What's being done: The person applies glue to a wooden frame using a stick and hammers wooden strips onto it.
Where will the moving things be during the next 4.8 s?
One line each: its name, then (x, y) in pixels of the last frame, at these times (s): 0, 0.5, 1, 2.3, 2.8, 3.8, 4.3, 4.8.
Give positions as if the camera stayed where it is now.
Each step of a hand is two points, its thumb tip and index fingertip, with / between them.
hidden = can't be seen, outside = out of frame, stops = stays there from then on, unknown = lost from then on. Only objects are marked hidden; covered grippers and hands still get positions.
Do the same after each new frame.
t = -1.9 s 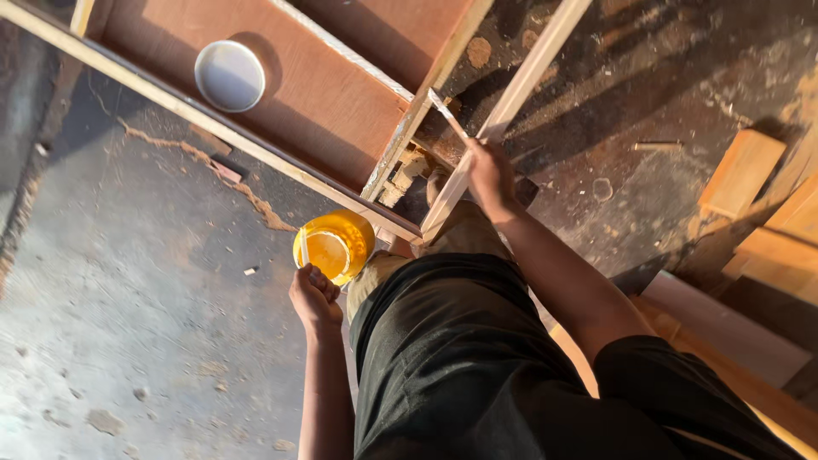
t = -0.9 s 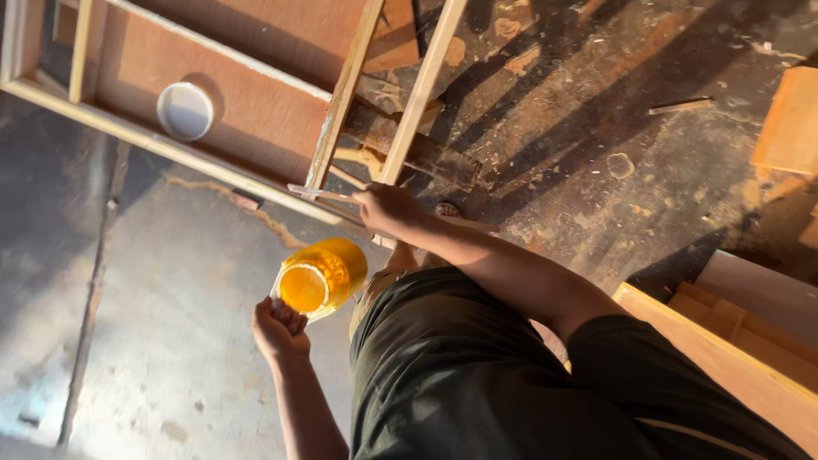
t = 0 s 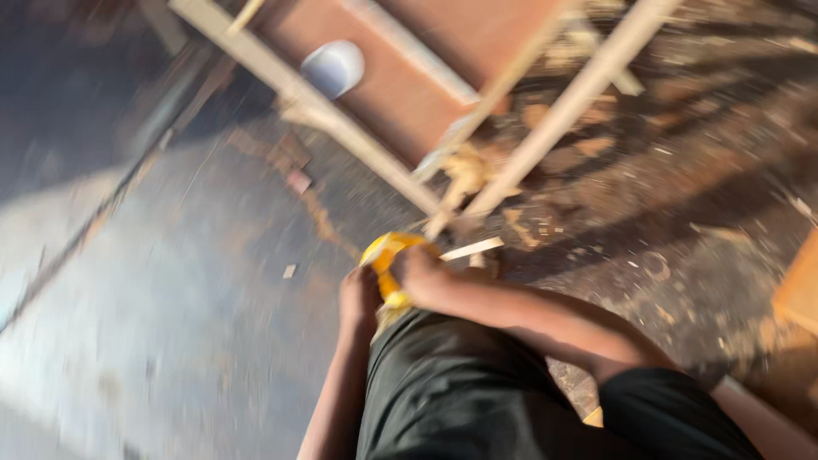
yellow plastic glue jar with white handle: (391, 263) (256, 285) (172, 223) outside outside outside outside outside
long thin wooden glue stick: (447, 256) (311, 270) (217, 193) outside outside outside outside outside
left hand: (368, 264)/(371, 275) (267, 272)/(281, 277) (162, 225)/(166, 234) outside outside outside outside outside
right hand: (393, 278)/(399, 277) (309, 266)/(312, 268) (190, 218)/(197, 220) outside outside outside outside outside

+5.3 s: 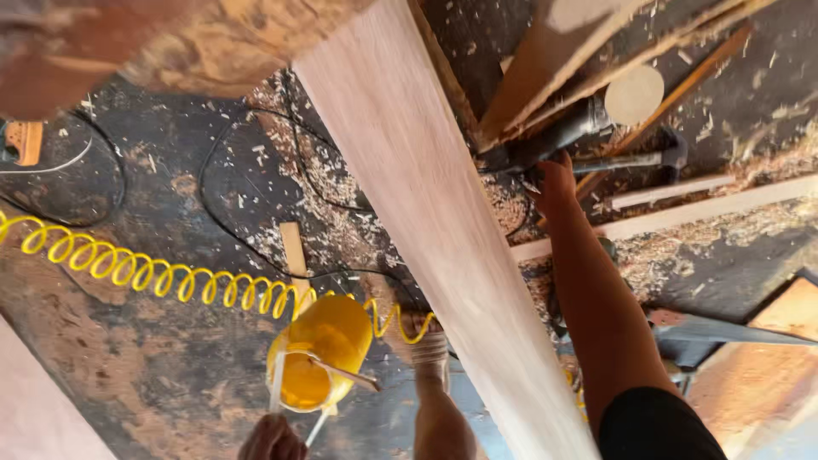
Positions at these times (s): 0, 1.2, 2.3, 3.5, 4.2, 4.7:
yellow plastic glue jar with white handle: (320, 353) outside outside outside hidden hidden
long thin wooden glue stick: (343, 372) outside outside hidden hidden hidden
claw hammer with black grip: (611, 162) outside outside outside outside outside
left hand: (291, 411)/(285, 431) outside unknown
right hand: (543, 161)/(550, 149) outside outside outside outside outside

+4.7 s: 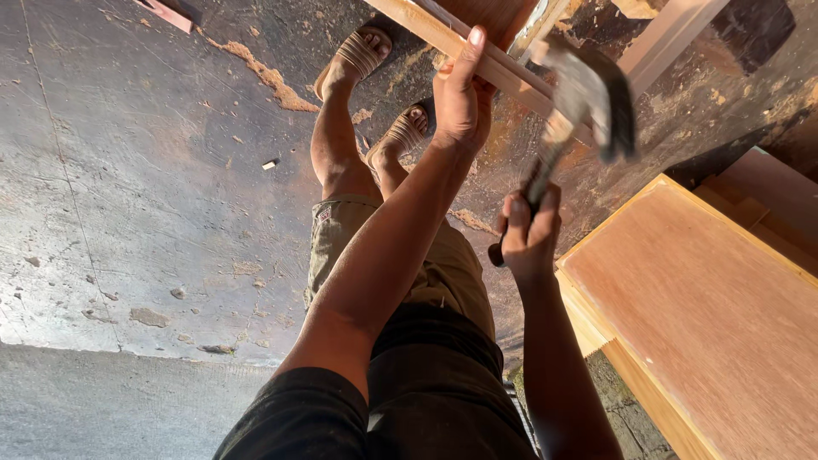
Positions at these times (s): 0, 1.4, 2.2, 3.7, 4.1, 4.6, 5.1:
claw hammer with black grip: (547, 164) (526, 151) (531, 144) (543, 150) (523, 159) (574, 212) (598, 65)
left hand: (472, 42)/(488, 43) (475, 51)/(487, 49) (474, 40)/(487, 48) (467, 39)/(477, 41) (464, 34)/(475, 47) (464, 17)/(469, 33) outside
right hand: (518, 192)/(522, 187) (527, 184)/(517, 195) (543, 183)/(535, 188) (541, 175)/(527, 191) (529, 190)/(518, 201) (572, 220)/(546, 234) (584, 106)/(556, 126)

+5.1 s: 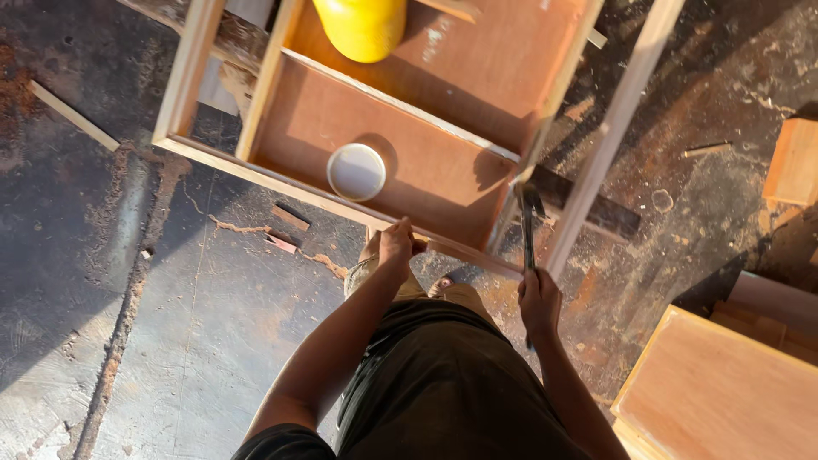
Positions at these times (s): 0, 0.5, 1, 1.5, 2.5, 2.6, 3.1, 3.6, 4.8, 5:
yellow plastic glue jar with white handle: (362, 23) (362, 23) (362, 23) (358, 0) (254, 330) (271, 329) (314, 309) (362, 248) (384, 269) (352, 261)
long thin wooden glue stick: (445, 5) (445, 5) (445, 5) (432, 39) (246, 299) (278, 288) (394, 296) (453, 266) (557, 249) (531, 230)
claw hammer with black grip: (529, 249) (486, 65) (494, 50) (484, 67) (470, 307) (460, 281) (437, 273) hidden hidden hidden
left hand: (407, 218)/(412, 232) (312, 136)/(319, 141) outside outside (154, 355)/(187, 364) (193, 358)/(213, 369) (311, 331)/(317, 336) (337, 274)/(345, 280) (353, 287)/(367, 297) (307, 284)/(322, 294)
right hand: (530, 268)/(521, 279) (486, 85)/(501, 82) (519, 45)/(529, 40) (489, 118)/(502, 120) (465, 300)/(465, 306) (451, 288)/(450, 293) (434, 283)/(440, 273) (375, 281)/(372, 266) (489, 272)/(491, 262) (452, 271)/(439, 255)

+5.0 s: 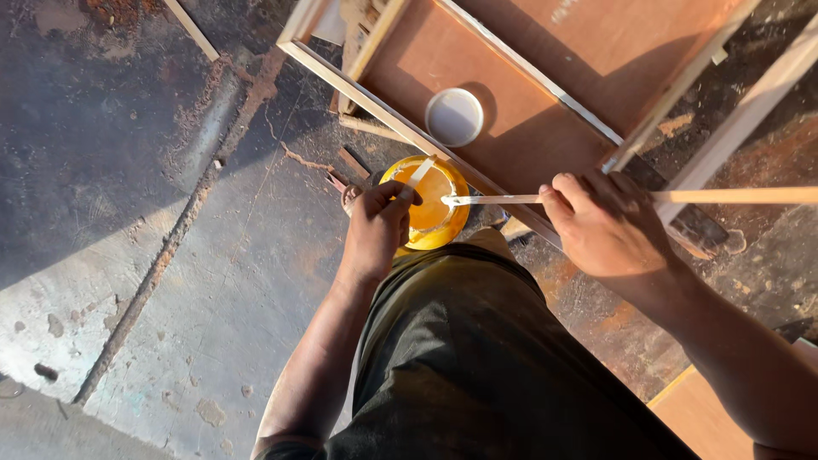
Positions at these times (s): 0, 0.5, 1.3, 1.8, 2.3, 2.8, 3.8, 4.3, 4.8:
yellow plastic glue jar with white handle: (426, 202) (177, 99) outside outside outside outside outside outside outside
long thin wooden glue stick: (639, 197) (472, 187) (352, 30) outside outside outside outside outside outside
long narrow plywood panel: (467, 22) (467, 22) (467, 22) (467, 22) (467, 22) outside outside outside outside
left hand: (407, 191)/(417, 205) (193, 97)/(209, 110) outside outside outside outside outside outside outside
right hand: (552, 213)/(541, 196) (326, 144)/(326, 139) outside outside outside outside outside outside outside

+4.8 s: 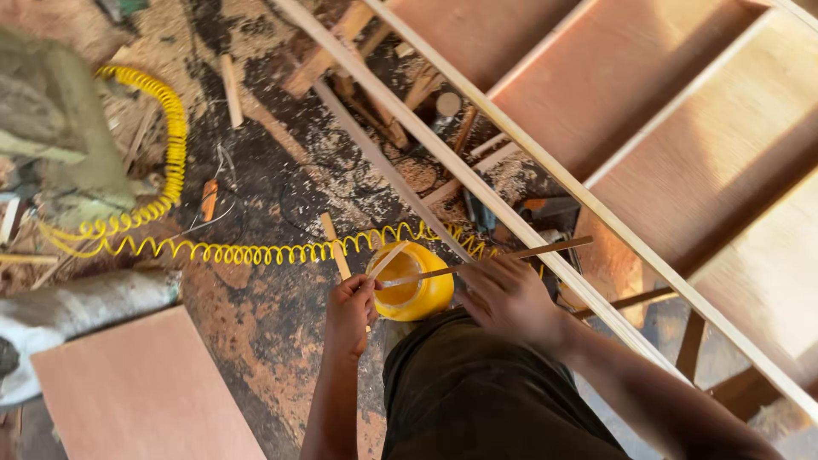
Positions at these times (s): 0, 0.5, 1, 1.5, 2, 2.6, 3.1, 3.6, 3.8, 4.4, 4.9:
yellow plastic glue jar with white handle: (410, 281) (335, 283) (278, 285) (186, 153) outside outside outside outside outside outside outside
long thin wooden glue stick: (483, 262) (389, 246) (324, 249) (242, 123) outside outside outside outside outside outside outside
long narrow plywood panel: (419, 204) (419, 220) (418, 214) (396, 176) stops
left hand: (369, 280)/(377, 290) (323, 298)/(330, 306) (248, 298)/(257, 301) (157, 162)/(164, 167) outside outside outside outside outside outside outside
right hand: (465, 301)/(467, 281) (439, 265)/(450, 243) (462, 238)/(467, 234) (329, 154)/(336, 150) outside outside outside outside outside outside outside

